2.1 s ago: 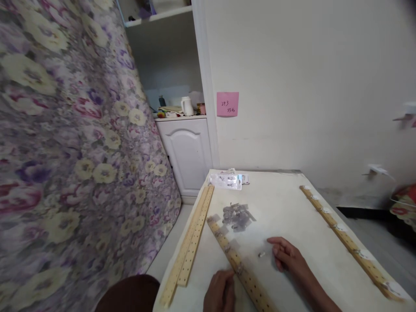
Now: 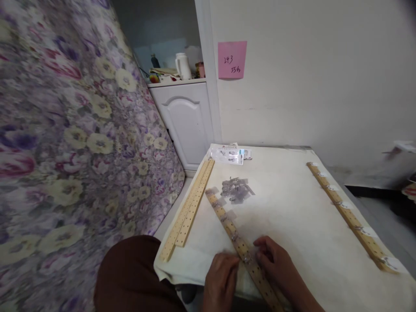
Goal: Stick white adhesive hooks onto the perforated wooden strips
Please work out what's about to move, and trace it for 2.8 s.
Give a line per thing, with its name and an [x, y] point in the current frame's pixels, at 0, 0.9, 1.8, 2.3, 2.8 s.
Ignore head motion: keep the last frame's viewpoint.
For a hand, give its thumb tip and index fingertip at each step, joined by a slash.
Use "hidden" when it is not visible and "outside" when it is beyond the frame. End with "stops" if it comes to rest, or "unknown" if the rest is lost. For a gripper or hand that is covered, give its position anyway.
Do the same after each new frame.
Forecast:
left hand: [237, 270]/[243, 264] [242, 282]/[250, 268] [244, 280]/[249, 270] stops

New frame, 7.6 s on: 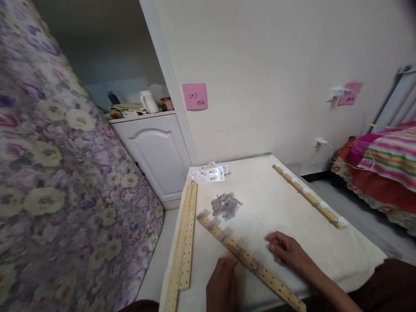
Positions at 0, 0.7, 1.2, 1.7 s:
clear square adhesive hook: hidden hidden [229, 216] [256, 225]
right hand: [269, 245]/[268, 245] [265, 236]/[266, 239] [234, 216]/[238, 219] [263, 225]/[268, 229]

